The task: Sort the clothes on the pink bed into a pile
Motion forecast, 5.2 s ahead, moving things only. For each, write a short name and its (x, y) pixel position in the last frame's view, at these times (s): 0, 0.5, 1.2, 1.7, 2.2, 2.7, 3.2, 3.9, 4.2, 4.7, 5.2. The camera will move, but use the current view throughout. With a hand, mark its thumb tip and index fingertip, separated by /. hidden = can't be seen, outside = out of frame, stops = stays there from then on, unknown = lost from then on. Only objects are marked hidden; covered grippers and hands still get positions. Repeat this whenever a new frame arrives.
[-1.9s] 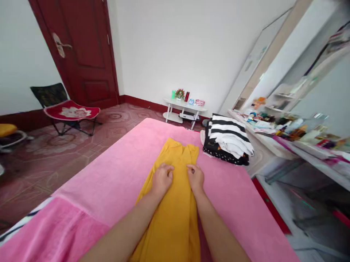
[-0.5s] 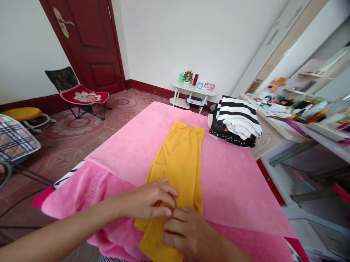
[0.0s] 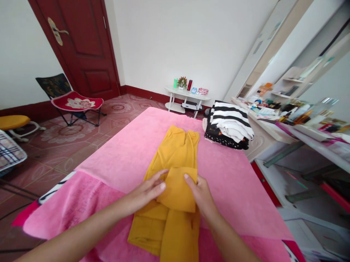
mustard yellow sweater: (174, 186) (174, 180) (177, 166) (176, 168) (173, 183) (172, 191) (178, 182) (186, 138) (194, 143) (186, 168) (185, 163)
left hand: (164, 186)/(169, 172) (181, 157)/(186, 151) (174, 147)/(174, 149) (173, 149)/(177, 148) (168, 162)/(174, 158) (146, 201)/(160, 198) (165, 163)/(168, 167) (178, 121)/(172, 109) (170, 144)/(178, 140) (185, 146)/(191, 141) (186, 157)/(186, 145)
right hand: (185, 177)/(181, 177) (183, 193)/(176, 186) (191, 137)/(187, 134) (186, 137)/(186, 132) (190, 163)/(187, 155) (191, 212)/(182, 198) (198, 183)/(192, 180) unknown

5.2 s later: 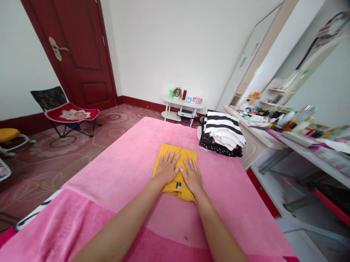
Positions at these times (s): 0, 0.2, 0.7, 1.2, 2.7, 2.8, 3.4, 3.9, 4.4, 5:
mustard yellow sweater: (178, 173) (178, 172) (180, 172) (179, 172) hidden (221, 162) (227, 165) stops
left hand: (180, 166)/(179, 154) (180, 166)/(180, 154) (180, 167)/(179, 156) (169, 163)/(158, 155) (162, 157)/(169, 162) (163, 157)/(170, 163) (170, 161)/(171, 165) stops
right hand: (182, 168)/(184, 159) (184, 168)/(185, 159) (194, 168)/(195, 163) (190, 168)/(199, 166) unknown

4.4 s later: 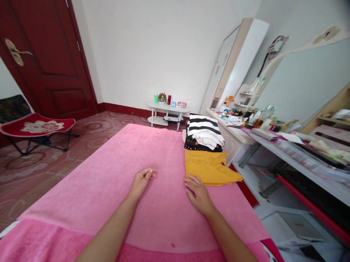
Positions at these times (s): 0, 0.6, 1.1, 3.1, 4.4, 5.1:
mustard yellow sweater: (208, 167) (208, 167) (208, 167) hidden (138, 206) (137, 208)
left hand: (153, 170)/(156, 172) (155, 170)/(157, 174) (157, 171)/(158, 177) (120, 208)/(127, 188) (94, 192)/(92, 194) (95, 197)/(105, 193)

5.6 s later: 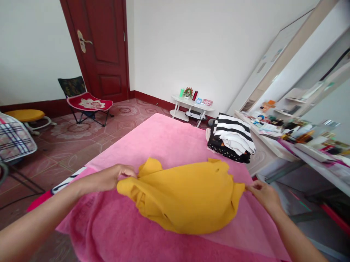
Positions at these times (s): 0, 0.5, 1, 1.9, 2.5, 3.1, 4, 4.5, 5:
mustard yellow sweater: (183, 195) (181, 200) (172, 181) (154, 133) stops
black and white striped sweater: (234, 133) (234, 133) (234, 133) (234, 133) (234, 133) (232, 131) (186, 169) (189, 182) (186, 182)
left hand: (133, 182)/(134, 186) (151, 216)/(165, 176) (142, 187)/(153, 181) (145, 142)/(145, 135) (174, 159)/(173, 150) (174, 157)/(173, 149) (162, 147)/(163, 144) (179, 180)/(182, 165) (206, 213)/(216, 212)
right hand: (247, 183)/(249, 186) (220, 203)/(214, 169) (205, 163)/(204, 162) (183, 159)/(186, 152) (184, 162)/(186, 155) (230, 141)/(236, 137) (192, 174)/(188, 164) (203, 168)/(206, 168) (220, 172)/(219, 173)

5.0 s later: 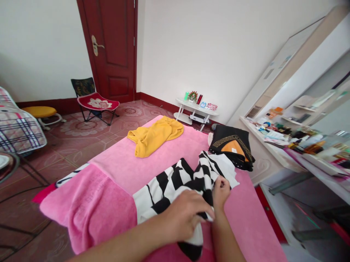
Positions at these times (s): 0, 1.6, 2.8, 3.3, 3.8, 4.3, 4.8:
black and white striped sweater: (183, 186) (183, 195) (192, 195) (206, 208) (179, 197) (182, 198) (165, 167)
left hand: (201, 219)/(211, 219) (169, 145)/(166, 150) (185, 230)/(185, 191) (184, 220)/(186, 221) (148, 162)/(146, 162) (156, 206)/(164, 177) (138, 167)/(145, 145)
right hand: (219, 178)/(218, 179) (230, 186)/(224, 184) unknown

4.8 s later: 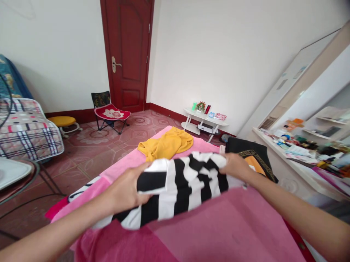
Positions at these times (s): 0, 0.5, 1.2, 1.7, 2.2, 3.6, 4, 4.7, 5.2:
black and white striped sweater: (178, 186) (169, 145) (164, 149) stops
black top with gold patterned trim: (249, 155) (249, 155) (248, 156) hidden hidden (221, 173) (202, 242) (198, 226) (186, 214)
left hand: (152, 189)/(159, 163) (158, 159)/(157, 143) (194, 184)/(192, 172) (195, 182)/(193, 170) (193, 181)/(190, 168) (189, 138)/(180, 138) (137, 247)/(137, 251) (155, 196)/(158, 190) (152, 222)/(162, 182)
right hand: (220, 169)/(220, 162) (196, 186)/(197, 175) (244, 168)/(244, 163) unknown

